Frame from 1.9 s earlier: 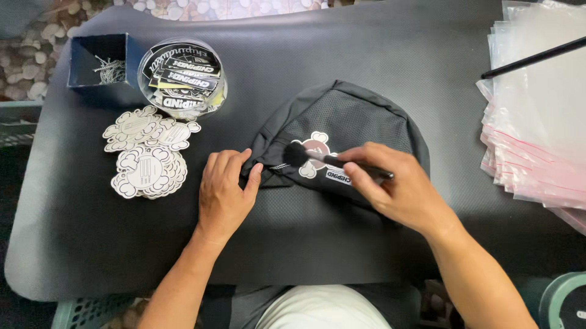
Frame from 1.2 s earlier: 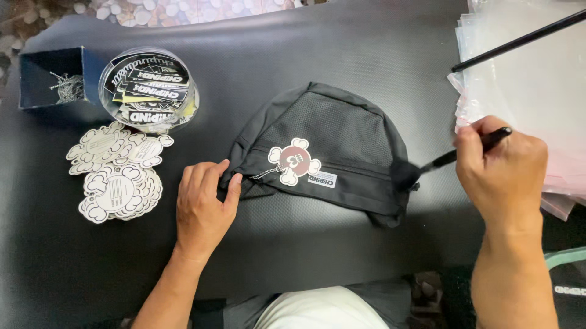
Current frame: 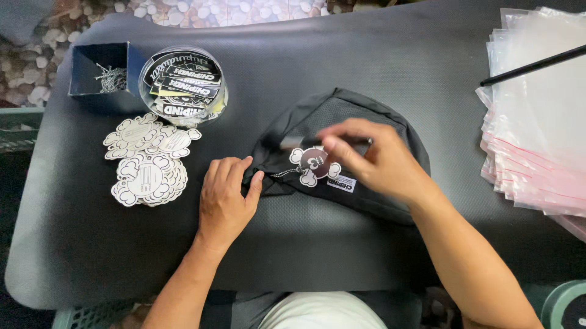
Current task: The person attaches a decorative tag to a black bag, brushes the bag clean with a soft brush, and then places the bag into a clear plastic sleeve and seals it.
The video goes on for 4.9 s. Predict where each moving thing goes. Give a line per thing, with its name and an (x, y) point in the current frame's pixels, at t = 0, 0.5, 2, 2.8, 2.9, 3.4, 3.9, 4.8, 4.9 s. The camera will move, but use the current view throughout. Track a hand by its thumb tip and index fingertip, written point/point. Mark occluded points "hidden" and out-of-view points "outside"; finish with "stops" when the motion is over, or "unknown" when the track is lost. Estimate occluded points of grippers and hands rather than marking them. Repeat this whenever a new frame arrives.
black zip bag with skull tag: (342, 154) (344, 158) (345, 161) (341, 166) (335, 168) (335, 163) (336, 165) (343, 162) (342, 162)
black soft brush: (311, 142) (402, 103) (465, 138) (436, 166) (412, 179) (384, 159) (343, 97) (438, 120) (448, 135)
left hand: (260, 172)/(251, 161) (260, 174)/(251, 160) (259, 175)/(249, 162) (266, 169)/(241, 140) (265, 148)/(239, 123) (272, 109)/(256, 97) (267, 109)/(264, 105) (296, 125)/(272, 105) (296, 124)/(271, 105)
right hand: (325, 143)/(320, 140) (401, 103)/(402, 100) (460, 164)/(464, 149) (410, 199)/(415, 195) (391, 219)/(394, 214) (394, 191)/(399, 170) (353, 107)/(347, 93) (454, 100)/(451, 115) (471, 108)/(460, 124)

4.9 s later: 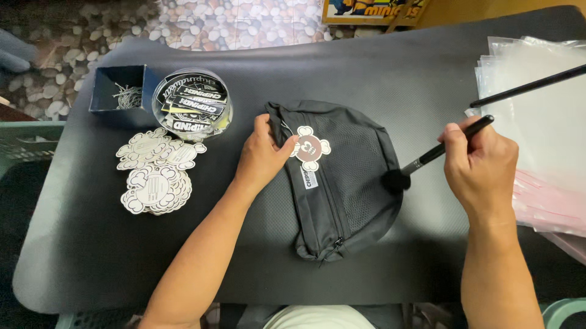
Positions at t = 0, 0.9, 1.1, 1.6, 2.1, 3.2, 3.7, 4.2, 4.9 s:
black zip bag with skull tag: (339, 177) (339, 177) (352, 174) (326, 182) (316, 175) (310, 177) (310, 175) (311, 175) (416, 212)
black soft brush: (436, 153) (420, 178) (431, 176) (331, 154) (419, 108) (395, 189) (464, 168) (459, 174) (459, 174)
left hand: (295, 140)/(273, 123) (300, 147)/(289, 149) (313, 155)/(302, 150) (341, 129)/(355, 145) (322, 132)/(335, 141) (295, 165)/(302, 160) (299, 165)/(306, 157) (346, 160)/(351, 143) (390, 211)/(371, 189)
right hand: (456, 128)/(447, 143) (392, 160)/(406, 165) (404, 150)/(421, 152) (279, 156)/(314, 160) (445, 102)/(430, 106) (429, 180)/(404, 188) (462, 194)/(464, 173) (380, 199)/(387, 165) (487, 157)/(423, 154)

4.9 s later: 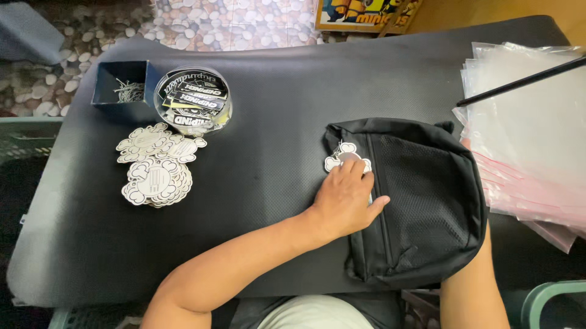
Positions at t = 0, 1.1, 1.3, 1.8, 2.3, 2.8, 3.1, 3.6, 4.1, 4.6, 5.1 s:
black zip bag with skull tag: (410, 199) (360, 179) (363, 181) (361, 179) (361, 180) (361, 179) (361, 179) (358, 181) (359, 184) (355, 190) (355, 190)
left hand: (385, 200)/(367, 180) (321, 136)/(303, 119) (319, 133)/(303, 119) (309, 133)/(306, 119) (310, 134)/(310, 124) (321, 142)/(320, 128) (316, 138)/(306, 113) (312, 132)/(306, 99) (317, 137)/(303, 100) (311, 132)/(304, 101) (310, 136)/(307, 107)
right hand: (474, 144)/(415, 145) (365, 153)/(390, 126) (323, 166)/(334, 130) (372, 125)/(378, 112) (315, 156)/(336, 152) (322, 142)/(333, 139) (314, 148)/(323, 147) (304, 174)/(311, 159) (356, 163)/(353, 150) (496, 180)/(508, 158) (519, 170)/(515, 165)

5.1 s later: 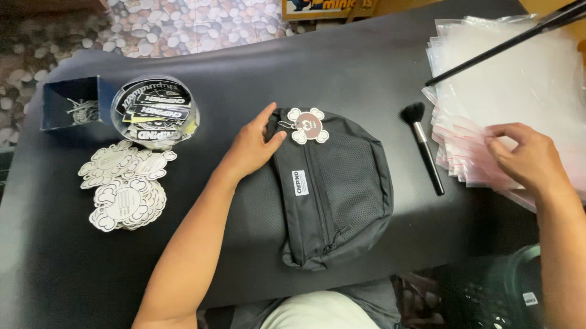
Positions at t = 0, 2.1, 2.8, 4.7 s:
clear plastic zip sleeve: (509, 108) (521, 106) (261, 163) hidden
left hand: (283, 135)/(276, 105) (287, 141)/(266, 107) (224, 176)/(233, 168) unknown
right hand: (491, 142)/(487, 138) (560, 98)/(552, 90) (270, 278)/(238, 233) (463, 138)/(473, 124)

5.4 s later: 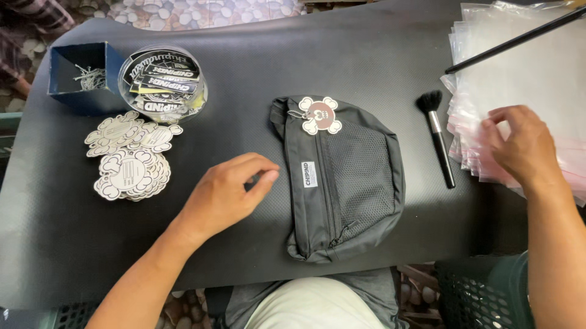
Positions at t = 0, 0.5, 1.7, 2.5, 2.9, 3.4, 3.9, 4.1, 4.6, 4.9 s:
black zip bag with skull tag: (339, 177) (339, 177) (346, 182) (401, 211) (401, 210) (399, 202) (392, 210) (383, 206) (347, 197) (335, 182)
clear plastic zip sleeve: (526, 96) hidden (309, 90) (315, 90) (313, 84) (315, 79) (318, 78) (309, 75) (321, 85) (325, 86)
left hand: (272, 174)/(273, 174) (349, 164)/(355, 171) (259, 68)/(261, 69) (318, 150)/(312, 120) (314, 133)/(305, 139) (327, 104)/(325, 110) (339, 119)/(330, 119) (332, 120)/(325, 120) (344, 143)/(336, 148) (336, 142)/(327, 157)

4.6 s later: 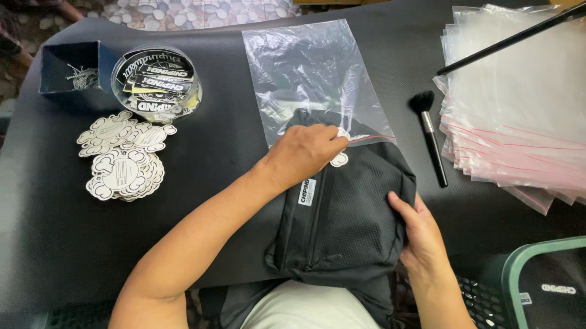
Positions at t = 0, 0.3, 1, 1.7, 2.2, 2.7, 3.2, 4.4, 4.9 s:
black zip bag with skull tag: (341, 197) (327, 182) (318, 153) (311, 117) (306, 134) (305, 116) (300, 103) (311, 102) (310, 115)
clear plastic zip sleeve: (313, 86) (317, 87) (311, 88) (305, 88) (303, 107) (302, 100) (298, 104) (310, 106) (308, 118)
left hand: (337, 143)/(329, 149) (329, 143)/(320, 157) (294, 151)/(298, 160) (292, 158)/(289, 163) (278, 182)/(272, 183) (263, 173)/(268, 170) (272, 184)/(273, 181) (274, 174)/(271, 163) (269, 195)/(272, 175)
right hand: (392, 193)/(390, 180) (370, 213)/(394, 175) (343, 227)/(358, 186) (337, 179)/(347, 147) (308, 214)/(317, 197) (318, 181)/(327, 171) (317, 167)/(336, 152) (379, 157)/(377, 144) (375, 180)/(375, 158)

